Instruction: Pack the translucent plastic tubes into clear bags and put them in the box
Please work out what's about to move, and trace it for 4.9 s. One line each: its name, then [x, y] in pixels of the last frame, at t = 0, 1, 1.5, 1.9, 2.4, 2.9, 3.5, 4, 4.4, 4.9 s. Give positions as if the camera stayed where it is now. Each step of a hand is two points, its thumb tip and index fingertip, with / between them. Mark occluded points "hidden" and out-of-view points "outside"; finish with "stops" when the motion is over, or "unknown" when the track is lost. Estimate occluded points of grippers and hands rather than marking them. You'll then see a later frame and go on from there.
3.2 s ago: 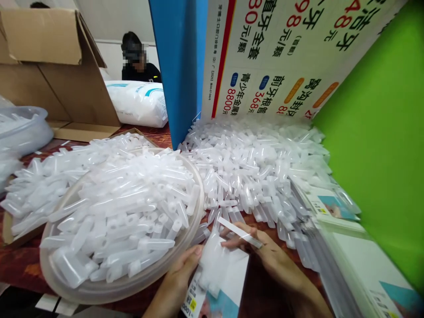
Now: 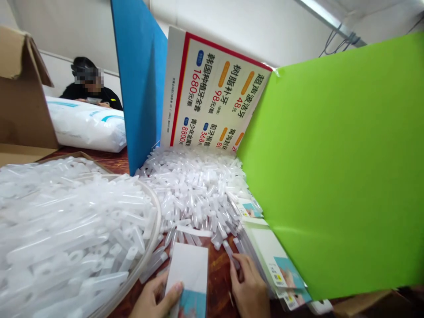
clear bag with printed card: [188, 278] outside outside outside outside outside outside outside outside hidden
right hand: [235, 262]/[232, 258] [225, 281]/[218, 281] [233, 274]/[230, 262] unknown

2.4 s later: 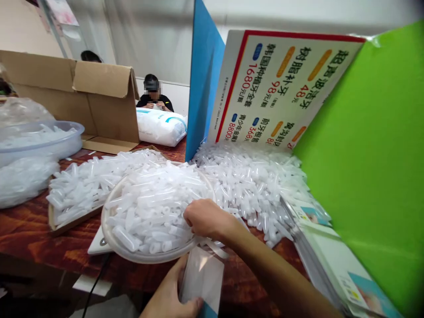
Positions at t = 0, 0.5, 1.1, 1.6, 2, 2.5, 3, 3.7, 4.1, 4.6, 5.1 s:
clear bag with printed card: [202, 281] [204, 300] [236, 303] [265, 312] outside hidden hidden hidden hidden hidden hidden
clear bag with printed card: [348, 274] [348, 274] [348, 274] [348, 274] [348, 274] [351, 277] [355, 282] [245, 264] [247, 268] [253, 270] [244, 273]
translucent plastic tube: hidden hidden hidden hidden hidden hidden hidden [276, 246] [263, 245] [254, 255] hidden
left hand: [204, 301]/[200, 250] [206, 299]/[215, 262] [239, 261]/[240, 274] [250, 270]/[247, 267] [228, 255]/[228, 255] [235, 260]/[234, 259] [253, 266]/[259, 263] [241, 262]/[241, 259] [242, 272]/[238, 261] [243, 270]/[241, 262] [241, 265]/[234, 257]
right hand: [194, 223]/[191, 224] [216, 213]/[217, 208] [265, 258]/[252, 265] [305, 307]/[291, 302] unknown

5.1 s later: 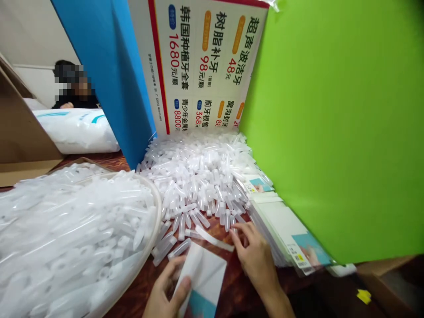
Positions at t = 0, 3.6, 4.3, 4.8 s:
clear bag with printed card: [201, 278] [188, 278] [193, 285] [194, 278]
left hand: [192, 275]/[192, 262] [185, 283]/[191, 256] [183, 285]/[190, 259] [190, 281]/[190, 258]
right hand: [230, 231]/[228, 229] [134, 230]/[136, 229] [119, 234]/[121, 236] [131, 227]/[134, 227]

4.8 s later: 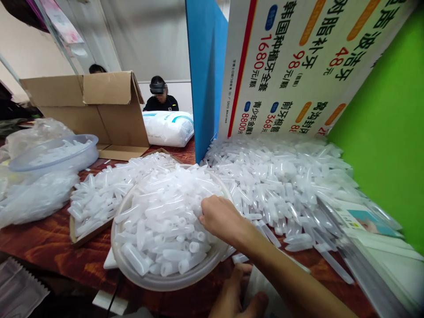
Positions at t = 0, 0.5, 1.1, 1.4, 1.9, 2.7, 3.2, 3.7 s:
clear bag with printed card: [266, 293] [262, 272] [283, 299] [283, 299] [281, 301] [276, 295] [263, 292] [273, 303]
translucent plastic tube: hidden hidden [304, 288] [297, 297] [310, 293] [300, 293] [350, 298] [336, 283]
left hand: [264, 295]/[257, 269] [254, 269]/[242, 249] [297, 298]/[312, 295] [250, 276]/[253, 296] [279, 296]/[271, 277] [245, 300]/[241, 312] [253, 288]/[246, 266] [277, 296]/[258, 277]
right hand: [205, 214]/[205, 214] [235, 202]/[240, 203] [304, 287]/[311, 311] [315, 293]/outside [322, 282]/[333, 306] [318, 285]/[325, 307] [377, 306]/[358, 299] [361, 283]/[338, 271]

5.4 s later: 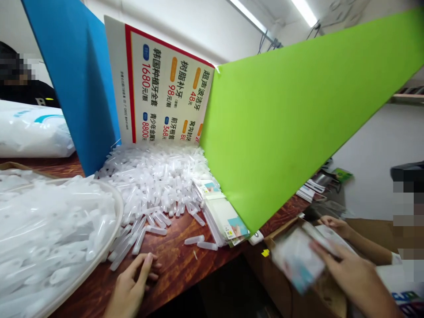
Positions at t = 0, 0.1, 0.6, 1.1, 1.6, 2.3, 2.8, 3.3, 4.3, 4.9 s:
clear bag with printed card: [227, 218] [227, 218] [226, 219] [158, 253] [167, 280] [156, 278] [133, 301] [101, 314] [155, 274] [153, 279]
translucent plastic tube: [207, 246] [207, 246] [207, 246] [202, 247] [196, 240] hidden hidden hidden hidden hidden
translucent plastic tube: [194, 240] [194, 240] [194, 240] [194, 240] [194, 240] [179, 249] [164, 258] hidden hidden hidden
left hand: [154, 257]/[156, 263] [154, 258]/[156, 267] [157, 259]/[159, 271] [161, 245]/[164, 251] [171, 282]/[174, 297] [161, 272]/[169, 259] [134, 296]/[152, 274] outside/[117, 287] [162, 265]/[162, 250] [148, 249]/[161, 262]

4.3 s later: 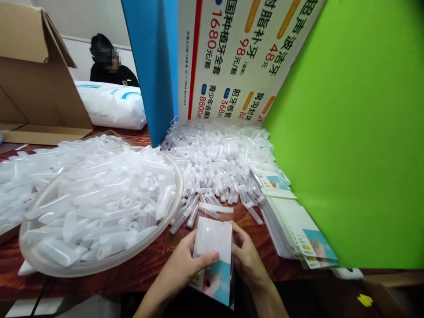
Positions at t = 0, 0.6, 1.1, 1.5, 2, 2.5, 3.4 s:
clear bag with printed card: [213, 259] [211, 264] [212, 276] [212, 280] outside hidden hidden
clear bag with printed card: [303, 231] [303, 231] [303, 231] [303, 231] [303, 231] [312, 234] [217, 228]
left hand: [220, 253]/[216, 234] [206, 230]/[215, 245] [206, 233]/[213, 242] [206, 238]/[213, 250] [186, 233]/[187, 225] unknown
right hand: [224, 236]/[222, 227] [235, 226]/[233, 222] [249, 232]/[224, 236] [239, 232]/[214, 234] outside [333, 279]/[320, 259] [258, 220]/[250, 209]

